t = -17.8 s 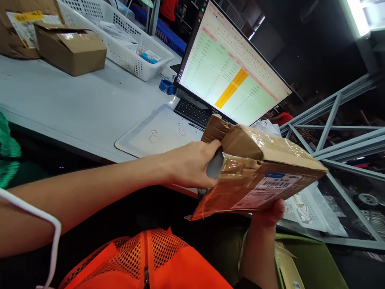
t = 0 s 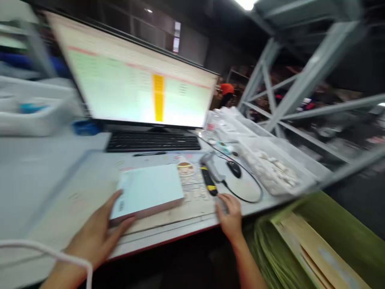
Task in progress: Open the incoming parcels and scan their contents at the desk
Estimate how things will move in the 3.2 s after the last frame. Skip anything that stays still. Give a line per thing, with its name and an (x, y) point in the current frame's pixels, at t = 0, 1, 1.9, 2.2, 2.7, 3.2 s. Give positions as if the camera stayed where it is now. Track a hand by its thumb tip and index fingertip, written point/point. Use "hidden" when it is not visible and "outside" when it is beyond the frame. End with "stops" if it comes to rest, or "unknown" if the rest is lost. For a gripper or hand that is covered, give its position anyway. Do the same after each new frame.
light blue product box: (148, 193) (147, 193) (139, 225) (126, 223) (100, 204) (103, 204)
left hand: (132, 213)/(127, 189) (114, 227)/(109, 197) (105, 288)/(52, 270) (87, 255)/(92, 222) (21, 275)/outside (15, 283)/outside

